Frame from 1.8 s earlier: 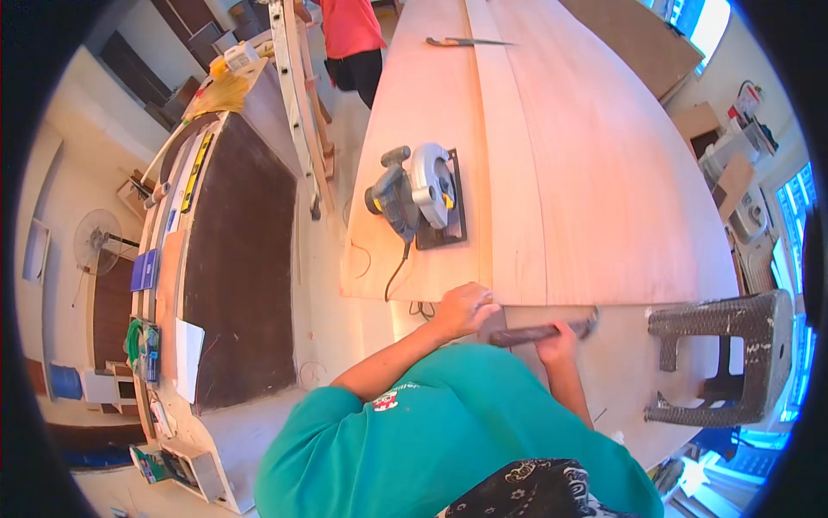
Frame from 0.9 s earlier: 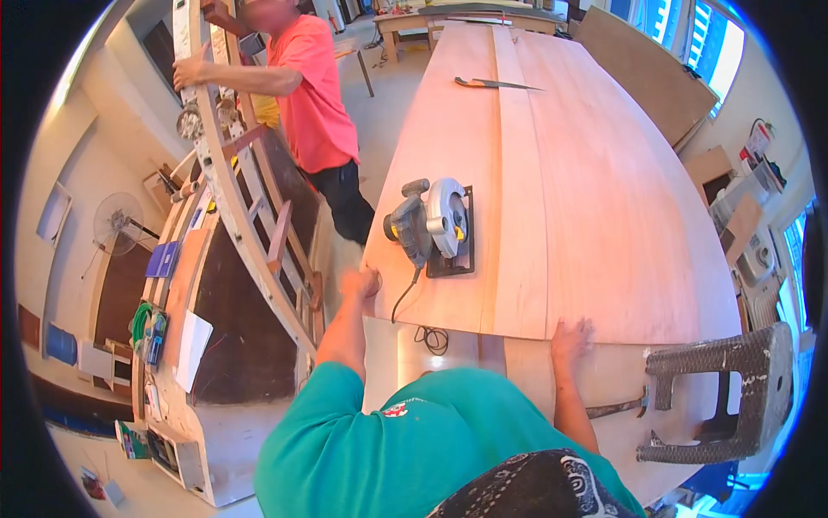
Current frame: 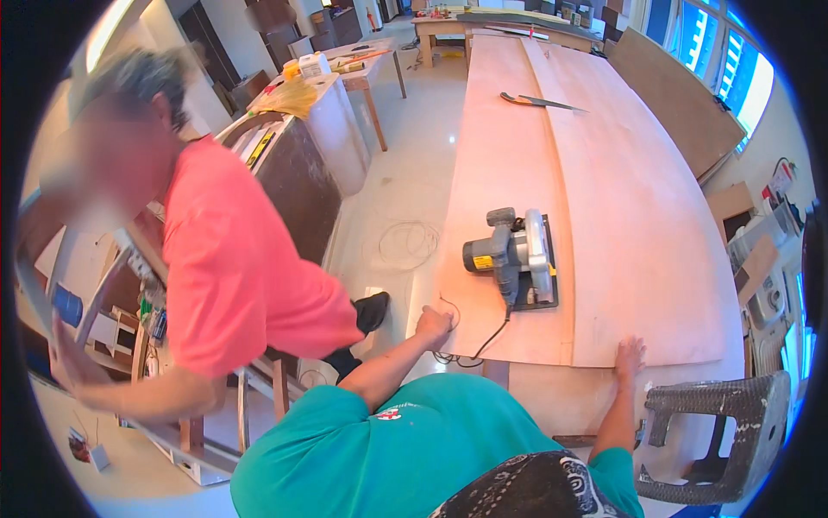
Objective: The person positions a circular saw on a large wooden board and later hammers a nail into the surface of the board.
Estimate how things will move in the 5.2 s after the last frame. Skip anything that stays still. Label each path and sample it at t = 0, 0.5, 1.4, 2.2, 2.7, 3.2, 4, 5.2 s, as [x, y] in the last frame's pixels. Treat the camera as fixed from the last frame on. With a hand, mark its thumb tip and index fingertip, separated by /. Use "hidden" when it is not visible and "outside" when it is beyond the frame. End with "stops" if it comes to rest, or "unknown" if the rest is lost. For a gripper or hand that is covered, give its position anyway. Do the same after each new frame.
claw hammer with wooden handle: [585, 440] [585, 440] [585, 440] [585, 440] [585, 440] [585, 440] [585, 440] [540, 320]
large plywood sheet: [589, 201] [569, 211] stops
small metal nail: [579, 473] [579, 473] [579, 473] [579, 473] [579, 473] [579, 473] [589, 468] [538, 300]
left hand: [450, 310]/[428, 312] [385, 373]/[373, 381] [359, 402]/[347, 407] [329, 332]/[323, 339] [334, 350]/[329, 350] [365, 336]/[361, 334] [373, 347]/[369, 349] [332, 327]/[323, 334]
right hand: [616, 346]/[629, 336] [542, 355]/[559, 342] [486, 341]/[492, 330] [400, 305]/[410, 297] [413, 327]/[425, 320] [548, 408]/[560, 405] [583, 470]/[582, 472] [552, 314]/[550, 321]

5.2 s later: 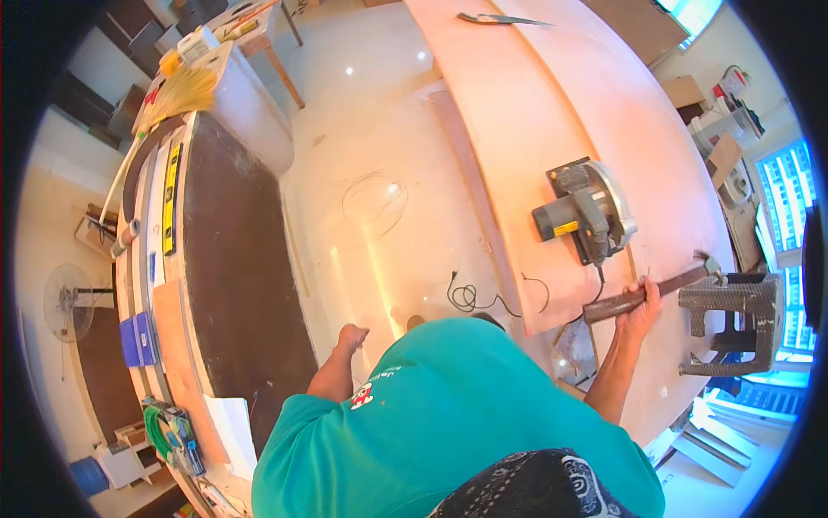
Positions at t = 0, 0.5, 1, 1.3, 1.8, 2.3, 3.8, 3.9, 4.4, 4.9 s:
claw hammer with wooden handle: [653, 291] [483, 131] [466, 72] [456, 62] [449, 7] outside [433, 1] [432, 1] [432, 3] outside
small metal nail: [648, 273] [551, 147] [453, 68] [445, 58] [438, 1] hidden [546, 32] [550, 34] [546, 30] [526, 26]
long plywood strip: [589, 117] [589, 117] [589, 117] [589, 117] [589, 117] [589, 117] [521, 26] [518, 26] [514, 15] [519, 15]
left hand: [368, 332]/[360, 343] [372, 301]/[366, 305] [328, 258]/[324, 270] [329, 220]/[322, 232] [359, 66]/[352, 69] [416, 9]/[418, 6] [420, 16]/[416, 15] [419, 14]/[415, 14] [418, 16]/[414, 16] [426, 3]/[430, 10]
right hand: [650, 277]/[649, 284] [469, 152]/[471, 151] [458, 93]/[459, 91] [451, 82]/[454, 81] [442, 21]/[445, 22] outside [526, 53]/[549, 43] [528, 53]/[554, 45] [529, 51]/[549, 38] [526, 38]/[527, 38]

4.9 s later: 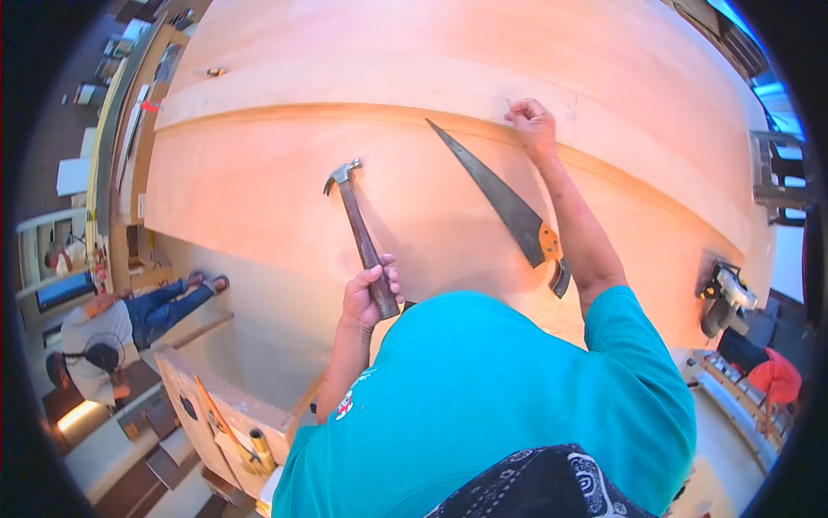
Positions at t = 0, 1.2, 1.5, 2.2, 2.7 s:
claw hammer with wooden handle: [364, 238] [465, 92] [490, 95] [503, 76] [481, 97]
small metal nail: [508, 104] [512, 70] stops
left hand: [377, 268]/[388, 258] [461, 144]/[448, 152] [484, 124]/[462, 133] [498, 114]/[474, 118] [480, 122]/[458, 133]
right hand: [511, 112]/[506, 106] [514, 70]/[513, 66] [512, 69]/[513, 66] [525, 73]/[517, 69] [519, 70]/[512, 68]

